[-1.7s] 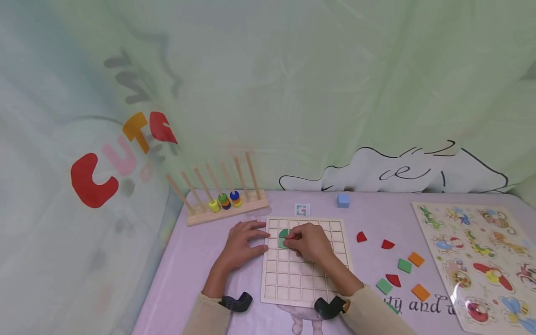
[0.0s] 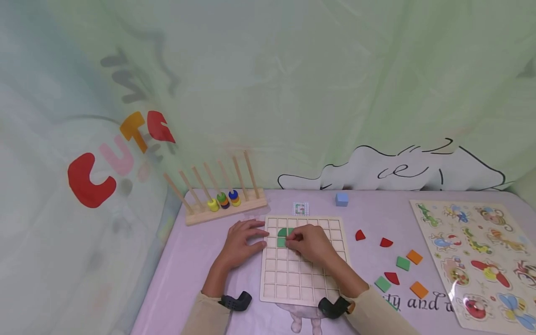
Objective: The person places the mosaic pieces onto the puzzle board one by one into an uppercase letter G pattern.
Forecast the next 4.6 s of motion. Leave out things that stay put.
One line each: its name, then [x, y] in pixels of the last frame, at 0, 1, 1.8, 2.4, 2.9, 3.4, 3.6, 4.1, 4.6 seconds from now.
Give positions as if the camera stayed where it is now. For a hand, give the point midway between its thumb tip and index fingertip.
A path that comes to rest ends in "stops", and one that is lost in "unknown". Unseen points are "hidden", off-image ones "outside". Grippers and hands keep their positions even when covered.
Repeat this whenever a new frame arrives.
orange square tile: [415, 257] [415, 257] [415, 257] [415, 257] [415, 257] [415, 257] [414, 256] [411, 256] [403, 254]
right hand: [299, 243] [302, 243] [327, 242] [372, 244] [410, 246] [429, 259] [430, 262] [427, 262] [415, 258]

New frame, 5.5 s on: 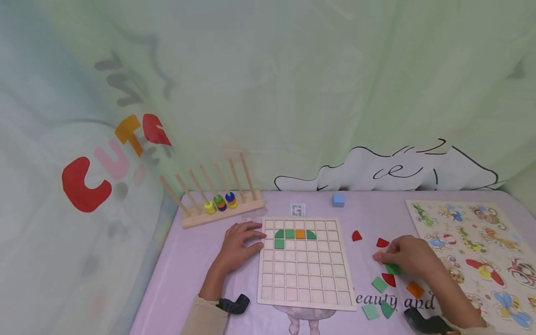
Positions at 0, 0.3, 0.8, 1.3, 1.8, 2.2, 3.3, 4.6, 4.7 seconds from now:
orange square tile: [379, 255] [364, 252] [337, 248] [324, 253] [315, 254] [308, 254] [299, 255] [280, 254] [279, 254]
right hand: [393, 258] [387, 257] [350, 250] [336, 256] [326, 256] [320, 257] [311, 258] [296, 255] [296, 256]

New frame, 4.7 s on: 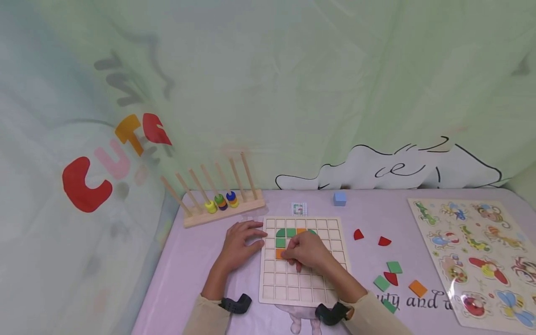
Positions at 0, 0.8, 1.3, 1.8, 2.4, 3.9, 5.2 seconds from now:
green square tile: [394, 267] [394, 267] [393, 266] [393, 264] [390, 265] [331, 258] [281, 266]
right hand: [297, 255] [308, 253] [363, 258] [398, 266] [401, 267] [343, 255] [295, 262]

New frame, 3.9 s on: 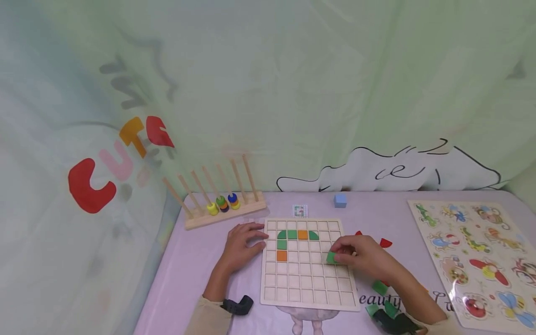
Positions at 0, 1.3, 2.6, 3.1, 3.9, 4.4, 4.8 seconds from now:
green square tile: [332, 259] [282, 267] stops
right hand: [344, 256] [296, 263] [303, 265] [340, 242] [351, 234] [354, 234] [368, 233]

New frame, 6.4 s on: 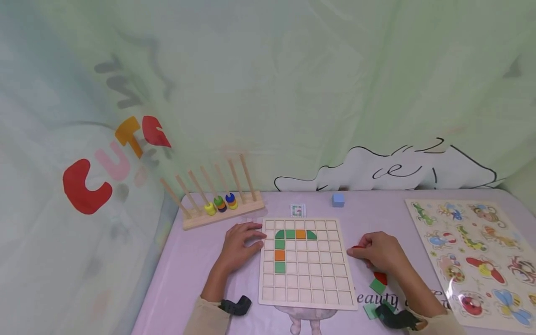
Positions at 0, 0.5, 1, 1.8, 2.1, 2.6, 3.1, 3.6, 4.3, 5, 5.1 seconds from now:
red quarter-circle tile: [357, 248] [332, 243] [298, 266] [280, 277] stops
right hand: [366, 253] [343, 246] [307, 268] [292, 276] [291, 274] [292, 275] [292, 276] [292, 277] stops

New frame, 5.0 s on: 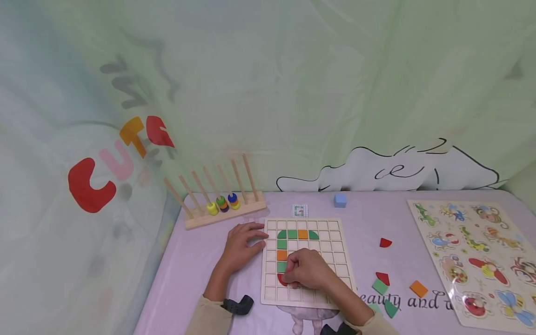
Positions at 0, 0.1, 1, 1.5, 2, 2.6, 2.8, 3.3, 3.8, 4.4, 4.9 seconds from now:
light green square tile: [380, 288] [380, 288] [380, 288] [380, 288] [380, 288] [380, 288] [380, 288] [380, 288] [378, 284] [370, 278] [334, 273]
right hand: [298, 277] [298, 277] [299, 276] [298, 277] [298, 276] [299, 276] [301, 274] [351, 262] [385, 282] [379, 281] [346, 272]

